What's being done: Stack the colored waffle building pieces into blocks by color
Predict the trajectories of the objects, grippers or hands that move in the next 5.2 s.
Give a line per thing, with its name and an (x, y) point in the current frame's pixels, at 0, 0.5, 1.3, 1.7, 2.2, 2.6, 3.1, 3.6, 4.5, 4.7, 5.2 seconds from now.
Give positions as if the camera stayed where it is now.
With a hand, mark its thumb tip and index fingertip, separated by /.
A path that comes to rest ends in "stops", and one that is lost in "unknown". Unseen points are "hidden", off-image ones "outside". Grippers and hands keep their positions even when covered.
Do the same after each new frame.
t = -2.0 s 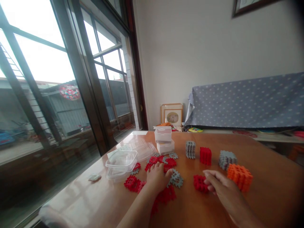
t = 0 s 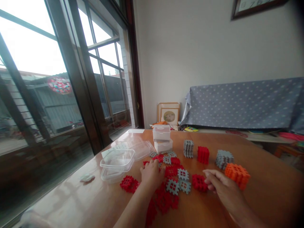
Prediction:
red waffle piece: hidden hidden hidden (170, 171) (188, 170) (198, 178) (199, 175) (196, 172) (194, 185) (200, 176) (201, 176)
red waffle piece: hidden hidden hidden hidden (177, 174) (182, 173) (176, 170) (184, 176) (181, 183) (180, 174) (179, 174)
left hand: (164, 168)/(160, 166) (171, 176)/(175, 171) (172, 176)/(171, 166) (166, 172)/(170, 161) (175, 173)/(175, 165) (180, 164)/(189, 173) (178, 166)/(177, 167) (185, 173)/(190, 174) (185, 176)/(183, 179) (182, 171)/(181, 172) (180, 171)/(180, 172)
right hand: (207, 173)/(203, 173) (209, 171)/(205, 172) (208, 172)/(204, 173) (207, 172)/(204, 173) (203, 179)/(202, 162) (198, 179)/(193, 183) (204, 174)/(201, 178) (204, 173)/(198, 177) (201, 194)/(194, 178) (206, 183)/(202, 171) (207, 184)/(203, 172)

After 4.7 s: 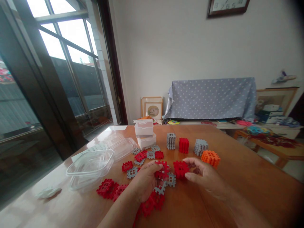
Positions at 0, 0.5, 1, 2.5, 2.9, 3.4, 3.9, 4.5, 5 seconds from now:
red waffle piece: (162, 170) (162, 170) (163, 169) (182, 163) (182, 166) stops
left hand: (164, 166)/(163, 167) (163, 166)/(163, 167) (160, 161)/(165, 165) (173, 176)/(174, 177) (177, 195)/(182, 196) (174, 185)/(176, 186) (178, 196)/(181, 179) (183, 201)/(181, 180) (183, 203)/(180, 181)
right hand: (186, 174)/(183, 162) (187, 174)/(184, 163) (187, 172)/(185, 161) (186, 173)/(184, 160) (186, 173)/(185, 162) (196, 182)/(193, 179) (192, 184)/(191, 184) stops

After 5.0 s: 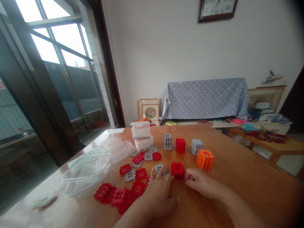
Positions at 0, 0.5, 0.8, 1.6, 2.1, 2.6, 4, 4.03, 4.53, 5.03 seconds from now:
gray waffle piece: (159, 168) (159, 168) (159, 168) (159, 169) (164, 163) (177, 171) (168, 134) stops
left hand: (180, 203)/(177, 181) (158, 176)/(160, 168) (165, 180)/(164, 168) (156, 176)/(157, 168) (164, 171)/(160, 158) (173, 182)/(172, 162) (167, 138)/(164, 134) (167, 139)/(164, 135) (167, 137)/(164, 134) (165, 165)/(163, 161)
right hand: (190, 183)/(189, 183) (192, 183)/(192, 185) (189, 182)/(190, 184) (187, 182)/(189, 184) (185, 165)/(185, 172) (179, 169)/(181, 178) (186, 159)/(181, 161) (186, 159)/(181, 161) (186, 159)/(181, 162) (185, 162)/(181, 164)

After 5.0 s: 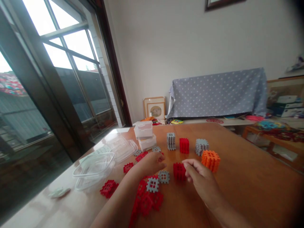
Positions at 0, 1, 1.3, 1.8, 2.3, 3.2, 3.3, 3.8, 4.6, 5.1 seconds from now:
gray waffle piece: (164, 177) (164, 177) (166, 173) (163, 175) (161, 168) (168, 174) (170, 173) (169, 163) (175, 167) (169, 144)
left hand: (166, 165)/(165, 161) (165, 185)/(163, 179) (164, 178)/(163, 178) (162, 179)/(162, 173) (161, 176)/(158, 166) (160, 188)/(161, 173) (161, 186)/(163, 167) (167, 167)/(167, 171) (170, 176)/(171, 160) (165, 151)/(165, 142)
right hand: (186, 163)/(182, 164) (185, 164)/(181, 166) (184, 164)/(181, 165) (184, 165)/(182, 167) (183, 165)/(180, 169) (174, 173)/(173, 176) (176, 171)/(175, 173) (181, 164)/(177, 169) (181, 165)/(184, 176) (186, 161)/(182, 169)

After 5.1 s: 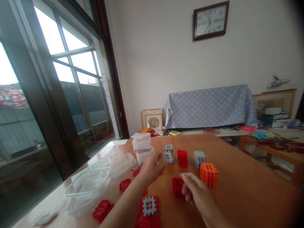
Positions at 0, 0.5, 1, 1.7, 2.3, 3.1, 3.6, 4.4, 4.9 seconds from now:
gray waffle piece: (168, 157) (169, 144) (169, 145) stops
gray waffle piece: hidden hidden hidden hidden (156, 175) (172, 172) (179, 176) (178, 175) (172, 163)
red waffle piece: hidden hidden hidden (159, 170) (165, 177) stops
left hand: (164, 165)/(163, 156) (167, 149)/(165, 144) (167, 150)/(165, 146) (161, 171)/(160, 169) (156, 179)/(158, 171) (165, 167)/(170, 167) (174, 180)/(173, 173) (178, 186)/(173, 172) (168, 171)/(167, 160)
right hand: (184, 175)/(181, 184) (180, 176)/(178, 184) (180, 177)/(177, 183) (181, 180)/(177, 183) (182, 179)/(179, 181) (181, 178)/(177, 179) (186, 174)/(183, 176) (183, 177)/(182, 183) (187, 173)/(183, 178)

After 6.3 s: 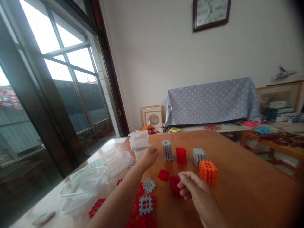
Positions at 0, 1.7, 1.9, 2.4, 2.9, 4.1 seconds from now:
red waffle piece: (163, 175) (163, 175) (163, 175) (163, 175) (164, 175) (184, 167)
left hand: (156, 154)/(157, 155) (142, 175)/(140, 172) (141, 177)/(141, 173) (145, 172)/(146, 165) (165, 182)/(164, 178) (182, 177)/(186, 161)
right hand: (182, 175)/(178, 179) (183, 175)/(181, 178) (183, 176)/(181, 180) (184, 175)/(183, 178) (188, 171)/(187, 175) (191, 168)/(190, 176)

